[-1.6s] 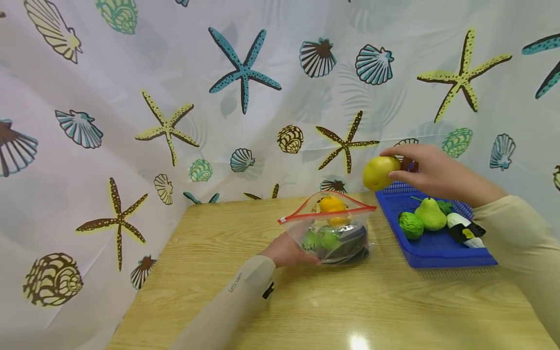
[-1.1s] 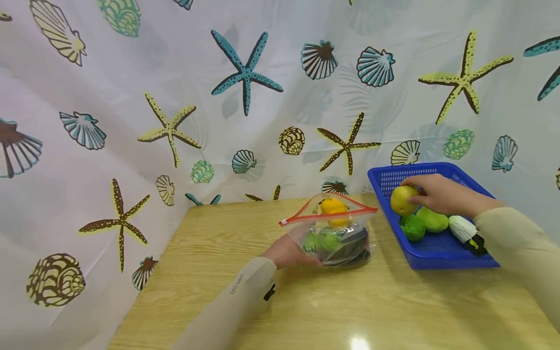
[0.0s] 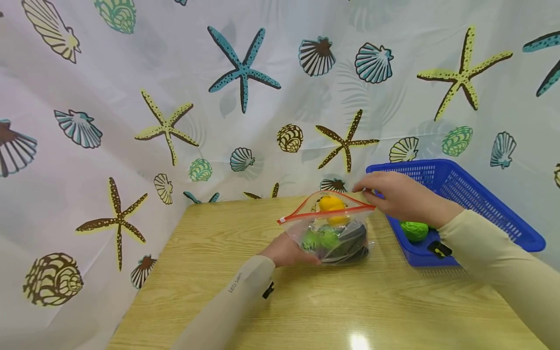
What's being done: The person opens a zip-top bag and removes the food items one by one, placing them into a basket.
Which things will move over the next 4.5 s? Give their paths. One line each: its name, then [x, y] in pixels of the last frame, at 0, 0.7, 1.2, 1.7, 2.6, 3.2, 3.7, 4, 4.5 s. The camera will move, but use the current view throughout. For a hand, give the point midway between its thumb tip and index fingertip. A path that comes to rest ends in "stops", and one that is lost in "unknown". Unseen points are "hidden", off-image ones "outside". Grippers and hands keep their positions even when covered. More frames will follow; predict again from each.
yellow-orange pumpkin: [333, 208] [333, 208] [333, 208] [326, 208] [325, 207] [338, 185] [408, 179] [442, 208] [449, 235]
right hand: [355, 195] [329, 218] [335, 220] [326, 205] [321, 206] [339, 181] [404, 171] [433, 196] [442, 221]

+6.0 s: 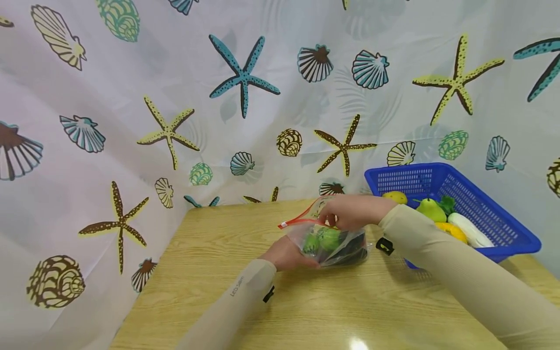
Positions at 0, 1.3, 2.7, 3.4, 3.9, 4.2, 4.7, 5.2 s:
dark avocado: hidden hidden [336, 229] [382, 196] [427, 224] [421, 241] stops
right hand: [329, 221] [341, 231] [330, 227] [370, 196] [413, 220] [414, 232] [383, 219] [340, 218]

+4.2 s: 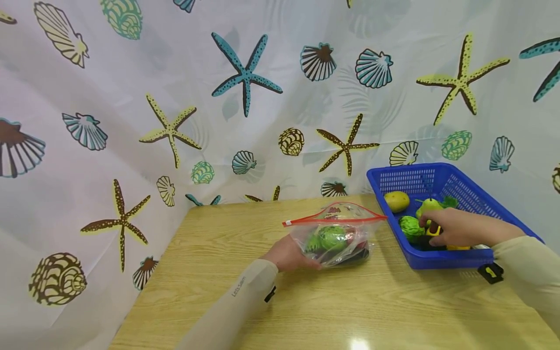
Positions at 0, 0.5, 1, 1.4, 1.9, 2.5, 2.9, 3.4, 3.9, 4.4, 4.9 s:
light green cabbage: [333, 238] [333, 238] [333, 238] [333, 238] [333, 238] [327, 236] [326, 237] [324, 239] [323, 239] [333, 233] [334, 222]
right hand: [416, 232] [386, 219] [342, 218] [335, 227] [329, 230] [324, 229] [326, 231] [322, 228] [321, 228] [326, 236] [330, 218]

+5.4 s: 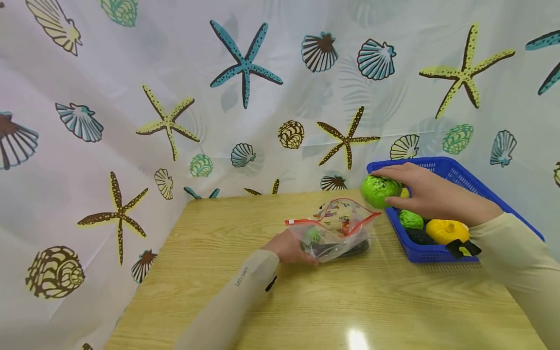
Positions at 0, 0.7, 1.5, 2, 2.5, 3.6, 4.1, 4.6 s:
light green cabbage: [381, 191] [409, 197] [405, 200] stops
green melon with dark speckles: [313, 237] [313, 237] [313, 237] [313, 237] [313, 237] [304, 243] [315, 229] [331, 212]
right hand: [375, 187] [401, 193] [361, 202] [332, 226] [315, 232] [309, 230] [311, 224] [328, 206]

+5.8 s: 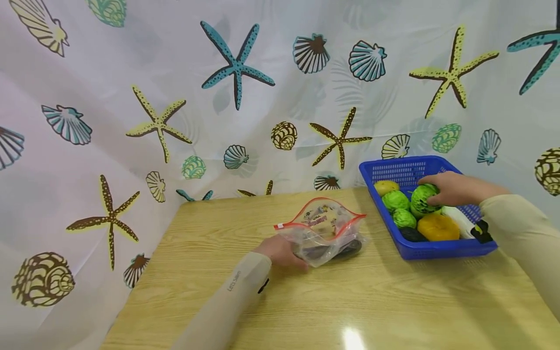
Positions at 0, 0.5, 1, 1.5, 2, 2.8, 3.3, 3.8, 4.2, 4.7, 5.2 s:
green melon with dark speckles: [425, 199] [444, 200] stops
small red fruit: hidden hidden hidden hidden hidden hidden hidden hidden hidden [343, 198] [389, 181]
right hand: [416, 193] [427, 192] [370, 198] [322, 224] [326, 227] [327, 227] [327, 227] [324, 226] [324, 220] [348, 192] [387, 177]

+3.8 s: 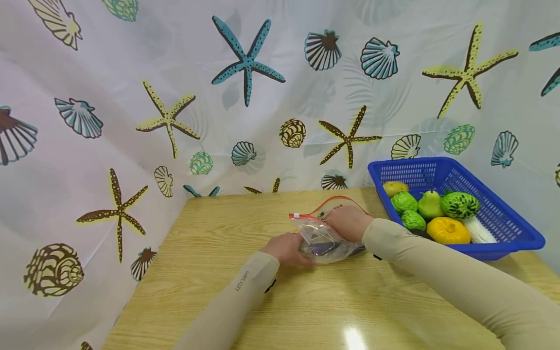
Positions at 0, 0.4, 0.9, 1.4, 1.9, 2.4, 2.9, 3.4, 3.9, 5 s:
small red fruit: hidden hidden [353, 198] [400, 182] [408, 184] [421, 185] [435, 187] stops
right hand: [332, 226] [331, 220] [357, 192] [397, 178] [404, 178] [384, 182] [335, 227] [339, 243] [334, 245] [324, 238]

